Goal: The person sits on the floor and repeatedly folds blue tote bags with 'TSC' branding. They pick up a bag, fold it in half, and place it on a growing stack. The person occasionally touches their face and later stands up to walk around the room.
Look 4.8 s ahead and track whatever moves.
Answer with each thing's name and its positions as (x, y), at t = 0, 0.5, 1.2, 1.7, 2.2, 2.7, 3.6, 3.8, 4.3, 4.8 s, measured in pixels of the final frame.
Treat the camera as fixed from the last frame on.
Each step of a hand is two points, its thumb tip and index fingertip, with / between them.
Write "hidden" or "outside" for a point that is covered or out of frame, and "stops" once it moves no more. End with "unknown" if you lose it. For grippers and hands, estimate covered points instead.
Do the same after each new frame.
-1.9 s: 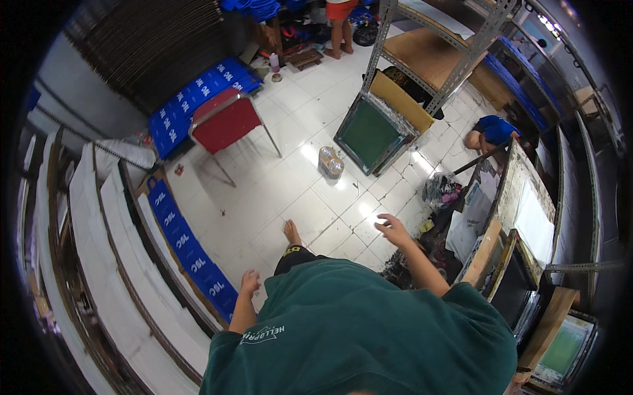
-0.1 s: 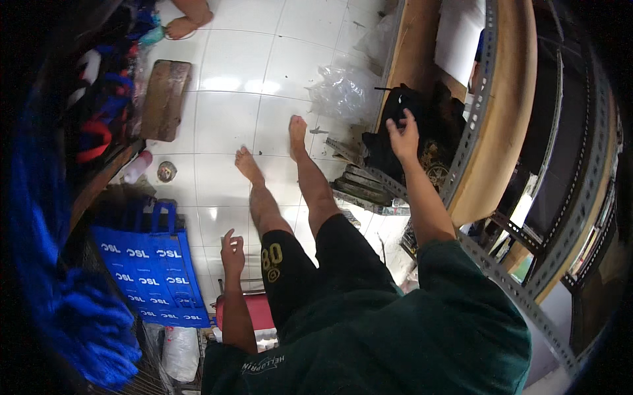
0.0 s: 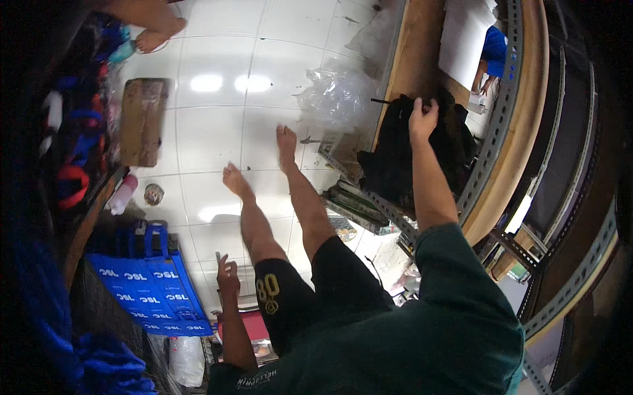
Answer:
small black case: hidden hidden (421, 168) (465, 388) (444, 370) (412, 380) (407, 335) (401, 336) (418, 328) (396, 327)
left hand: (234, 262)/(228, 255) (225, 275)/(223, 273) (213, 264)/(205, 255) (228, 253)/(217, 235) (345, 243)/(342, 224) (374, 246)/(374, 235) (423, 273)/(422, 265) (424, 290)/(423, 284) (431, 300)/(431, 295) (426, 314)/(424, 309)
right hand: (418, 100)/(432, 99) (450, 81)/(454, 83) (455, 184)/(434, 144) (477, 387)/(485, 367) (439, 378)/(444, 367) (411, 387)/(413, 377) (405, 340)/(407, 334) (401, 338)/(401, 333) (420, 329)/(417, 327) (397, 328)/(396, 327)

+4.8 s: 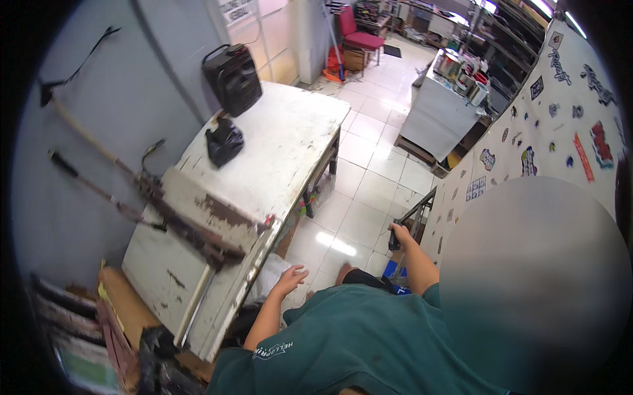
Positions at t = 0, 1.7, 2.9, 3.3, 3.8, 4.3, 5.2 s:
small black case: (395, 236) (407, 94) (437, 85) (439, 42) (441, 61) (450, 49) (461, 41)
left hand: (308, 272)/(304, 267) (363, 61)/(358, 63) (390, 29)/(388, 30) (381, 36)/(378, 38) (408, 16)/(406, 16) (403, 22)/(400, 23) (447, 21)/(447, 24)
right hand: (390, 224)/(390, 230) (401, 69)/(407, 72) (431, 61)/(436, 65) (432, 25)/(438, 25) (437, 41)/(446, 46) (444, 32)/(451, 36) (460, 25)/(462, 27)

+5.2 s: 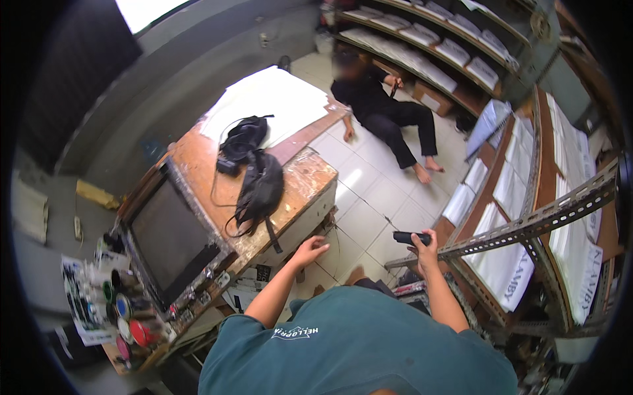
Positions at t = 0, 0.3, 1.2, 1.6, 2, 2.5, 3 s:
small black case: (411, 238) (390, 231) (410, 206) (409, 188) (433, 160) (433, 128) (452, 84)
left hand: (328, 247)/(324, 240) (376, 226)/(374, 212) (418, 188)/(420, 180) (413, 159)/(413, 151) (394, 157)/(390, 158) (363, 157)/(358, 161) (358, 156)/(351, 160)
right hand: (412, 236)/(421, 231) (398, 227)/(400, 217) (427, 197)/(430, 189) (422, 172)/(425, 168) (436, 139)/(445, 138) (437, 117)/(448, 118) (421, 187)/(421, 191)

